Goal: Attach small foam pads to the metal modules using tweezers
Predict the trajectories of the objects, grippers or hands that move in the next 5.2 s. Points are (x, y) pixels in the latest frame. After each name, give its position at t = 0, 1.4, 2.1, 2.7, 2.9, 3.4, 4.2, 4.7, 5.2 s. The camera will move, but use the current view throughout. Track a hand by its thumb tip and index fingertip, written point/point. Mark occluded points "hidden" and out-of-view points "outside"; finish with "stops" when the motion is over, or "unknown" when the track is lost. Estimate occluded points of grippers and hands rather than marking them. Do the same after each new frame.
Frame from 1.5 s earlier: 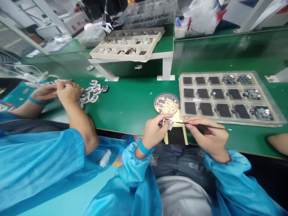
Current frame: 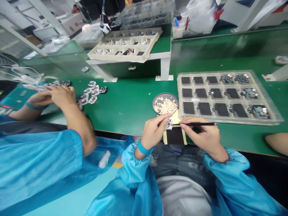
black tweezers: (195, 124) outside (238, 67) (181, 122) (182, 120) (184, 119) (185, 121) (188, 124) (179, 128)
small circuit board: (242, 79) (242, 79) (204, 101) (168, 123) (168, 123) (170, 123) (171, 124) (172, 125) (169, 127)
left hand: (167, 119)/(172, 116) (170, 124)/(166, 115) (168, 120)/(164, 121) (162, 116)/(169, 116) (164, 119)/(170, 116) (171, 128)/(172, 115) (174, 127)/(175, 121) (174, 128)/(175, 125) (171, 130)/(173, 128)
right hand: (182, 127)/(183, 123) (269, 67)/(257, 74) (221, 78)/(225, 75) (170, 127)/(171, 131) (171, 125)/(174, 131) (172, 123)/(178, 131) (171, 127)/(175, 123) (174, 127)/(177, 121) (176, 131)/(173, 127)

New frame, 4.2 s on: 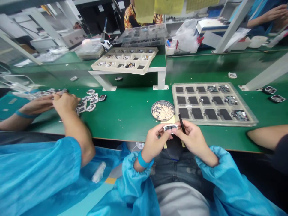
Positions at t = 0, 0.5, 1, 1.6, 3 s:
black tweezers: (182, 124) (185, 127) (178, 130) (172, 122) (173, 107)
white metal module: (170, 128) (170, 129) (166, 132) (159, 125) (161, 110)
small circuit board: (170, 128) (171, 129) (168, 131) (160, 124) (162, 109)
left hand: (173, 130)/(173, 125) (173, 132)/(174, 129) (170, 134)/(172, 131) (160, 126)/(162, 125) (162, 112)/(163, 112)
right hand: (170, 130)/(173, 127) (173, 130)/(174, 125) (175, 133)/(172, 130) (168, 126)/(166, 123) (168, 110)/(166, 106)

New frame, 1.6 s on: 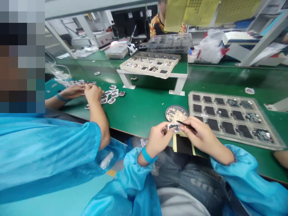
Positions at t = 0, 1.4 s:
black tweezers: (187, 126) (190, 112)
white metal module: (173, 127) (177, 113)
small circuit board: (174, 127) (178, 113)
left hand: (174, 129)/(175, 128) (178, 116)/(179, 115)
right hand: (182, 130)/(181, 127) (184, 114)/(183, 111)

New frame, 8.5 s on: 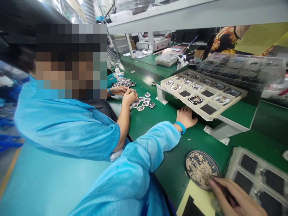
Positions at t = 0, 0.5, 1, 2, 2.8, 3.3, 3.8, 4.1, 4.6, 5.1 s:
black tweezers: hidden (225, 189) (220, 189) (222, 187) (220, 186) (219, 186) (220, 186) (219, 186) (219, 187) (217, 184)
left hand: (197, 118)/(193, 110) (196, 118)/(192, 109) (196, 118)/(192, 109) (194, 121)/(194, 116) stops

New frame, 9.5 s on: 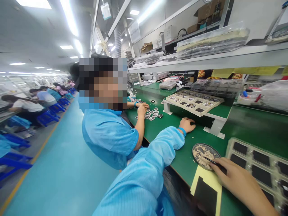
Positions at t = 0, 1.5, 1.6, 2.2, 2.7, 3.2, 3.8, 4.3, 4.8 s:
black tweezers: (216, 164) (238, 160) (236, 160) (234, 156) (222, 171) (222, 171) (255, 167) (252, 168) (252, 169)
white metal module: hidden hidden hidden (210, 134) (220, 151) (220, 155) (218, 161) stops
right hand: (211, 164)/(211, 163) (234, 154)/(228, 161) (232, 153)/(228, 159) (222, 155)/(223, 155) (212, 174)/(212, 170) (213, 172)/(213, 171) (236, 162)/(237, 162) (233, 163)/(232, 161) (233, 164)/(234, 161)

